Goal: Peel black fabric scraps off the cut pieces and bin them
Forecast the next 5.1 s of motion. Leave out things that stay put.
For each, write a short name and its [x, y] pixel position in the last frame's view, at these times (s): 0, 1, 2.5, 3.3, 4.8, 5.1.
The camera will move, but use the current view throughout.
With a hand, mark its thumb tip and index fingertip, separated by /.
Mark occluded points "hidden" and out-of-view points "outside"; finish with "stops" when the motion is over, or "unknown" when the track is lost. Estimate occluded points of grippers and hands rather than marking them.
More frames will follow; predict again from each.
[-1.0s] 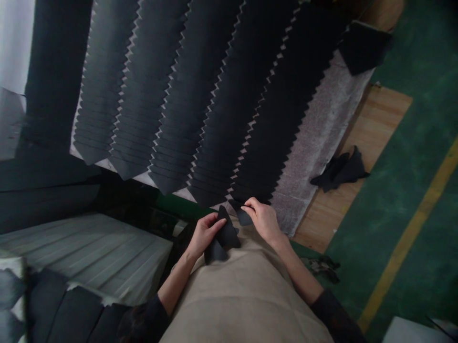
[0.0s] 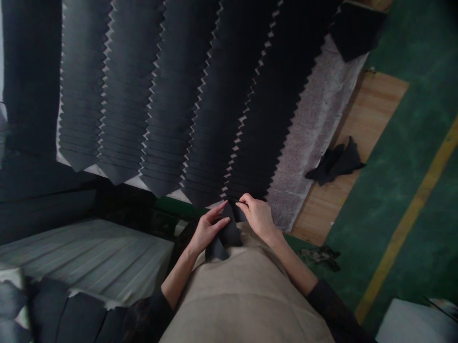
small bunch of black fabric pieces: [223, 234] [226, 232] [215, 250] [222, 241] [229, 238] [252, 224]
pointed black fabric piece: hidden hidden [237, 218] [237, 215] [247, 207] hidden
left hand: [229, 219]/[227, 202] [230, 215]/[227, 202] [224, 227]/[223, 227] [228, 218]/[228, 208] [238, 209]/[237, 206] [268, 195]/[266, 192]
right hand: [238, 204]/[239, 204] [258, 206]/[261, 211] [238, 214]/[238, 214] [236, 210]/[240, 210] [258, 220]/[257, 210] [278, 195]/[273, 198]

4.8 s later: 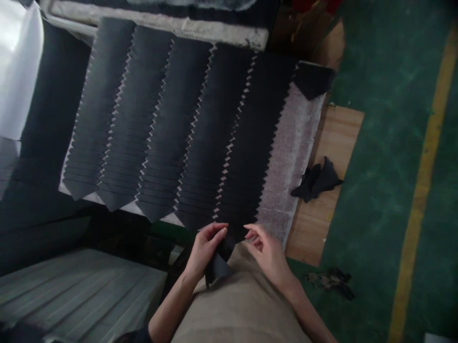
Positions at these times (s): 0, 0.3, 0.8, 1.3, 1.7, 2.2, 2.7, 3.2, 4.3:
small bunch of black fabric pieces: [219, 261] [239, 244] [274, 193] [294, 149] [299, 115] [291, 112] [293, 125] [294, 126] [296, 119]
pointed black fabric piece: hidden [252, 230] [292, 188] [328, 142] [322, 100] [315, 91] [315, 90] [315, 91] [324, 84]
left hand: [227, 230]/[228, 226] [253, 215]/[252, 212] [292, 180]/[286, 178] [324, 125]/[312, 131] [316, 87]/[306, 96] [303, 87]/[299, 87] [304, 100]/[299, 91] [303, 102]/[300, 87] [311, 94]/[303, 85]
right hand: [248, 240]/[246, 230] [261, 215]/[259, 217] [304, 192]/[299, 180] [334, 138]/[329, 143] [336, 94]/[336, 100] [332, 83]/[332, 88] [330, 84]/[331, 88] [330, 84]/[332, 89] [344, 86]/[346, 83]

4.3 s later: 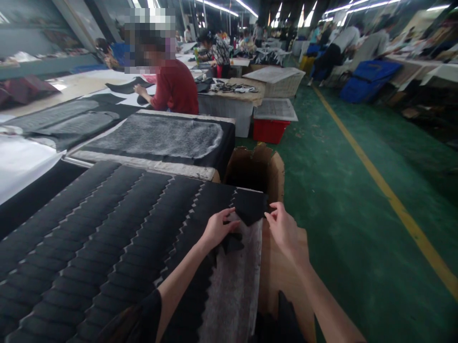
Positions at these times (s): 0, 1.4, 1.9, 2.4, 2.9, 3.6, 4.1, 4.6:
small bunch of black fabric pieces: [229, 244] [218, 253] [217, 257] hidden hidden hidden hidden [214, 251]
pointed black fabric piece: hidden [247, 230] [246, 221] stops
left hand: [239, 221]/[235, 209] [234, 221]/[232, 220] [227, 220]/[227, 218] [234, 228]/[242, 223] [231, 226]/[235, 215] [232, 226]/[235, 216] [232, 227]/[236, 216] [222, 216]/[226, 210]
right hand: [265, 214]/[268, 210] [253, 226]/[256, 230] [251, 214]/[253, 217] [250, 212]/[252, 216] [250, 213]/[252, 217] [260, 215]/[264, 219] [261, 216]/[265, 219] [247, 241]/[244, 240]

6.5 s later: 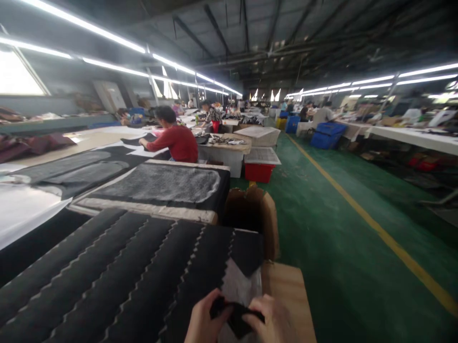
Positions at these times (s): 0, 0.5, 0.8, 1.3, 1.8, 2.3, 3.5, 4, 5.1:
small bunch of black fabric pieces: [218, 308] [213, 342] outside hidden hidden hidden hidden hidden hidden
pointed black fabric piece: [240, 319] [244, 286] [243, 275] [243, 276] [244, 275] [245, 276] [247, 272] [246, 265] [246, 265]
left hand: [231, 308]/[227, 310] [224, 300]/[226, 295] [225, 301]/[229, 300] [226, 293]/[231, 292] [226, 288]/[234, 271] [226, 289]/[235, 270] [223, 292]/[237, 272] [225, 292]/[239, 273] [218, 299]/[221, 284]
right hand: [245, 318]/[248, 322] [249, 278]/[247, 284] [246, 266]/[246, 273] [245, 265]/[248, 268] [245, 264]/[248, 268] [246, 264]/[249, 268] [266, 268]/[266, 271] [250, 285]/[240, 266] outside/[216, 341]

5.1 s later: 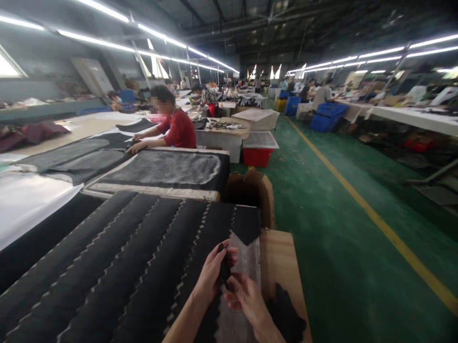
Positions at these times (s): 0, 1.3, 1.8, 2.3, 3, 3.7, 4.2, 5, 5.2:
pointed black fabric piece: [225, 269] [245, 243] [245, 237] [246, 236] [249, 237] [249, 237] [247, 235] [246, 238] [246, 239]
left hand: [227, 247]/[228, 240] [239, 243]/[236, 245] [235, 235]/[233, 232] [228, 244]/[233, 242] [232, 252]/[239, 240] stops
right hand: [232, 272]/[227, 275] [250, 243]/[253, 248] [251, 238]/[252, 242] [251, 237]/[253, 240] [254, 236]/[256, 240] [257, 235]/[259, 241] [252, 234]/[254, 238] stops

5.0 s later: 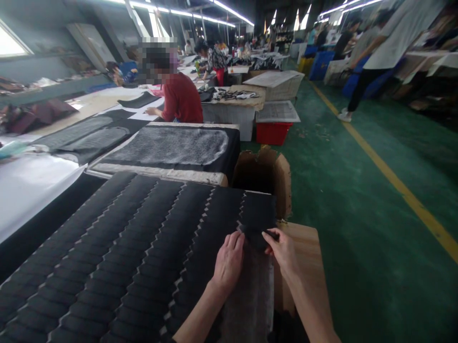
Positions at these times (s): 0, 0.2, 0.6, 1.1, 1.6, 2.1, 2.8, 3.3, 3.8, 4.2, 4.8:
pile of black fabric pieces: [286, 328] [286, 328] [286, 328] [286, 328] [286, 328] [286, 328] [290, 339] outside outside outside outside
left hand: [238, 247]/[246, 235] [238, 247]/[246, 236] [238, 247]/[247, 234] [238, 247]/[248, 234] [235, 248]/[247, 233] [237, 248]/[250, 232] [249, 250]/[256, 235] [242, 282]/[253, 276] outside outside outside/[263, 328]
right hand: [263, 231]/[265, 232] [262, 230]/[264, 231] [262, 230]/[263, 233] [263, 231]/[263, 233] [265, 230]/[265, 231] [268, 231]/[271, 236] [285, 242]/[285, 240] outside/[336, 342] [294, 342]/[314, 333] outside/[304, 339] outside

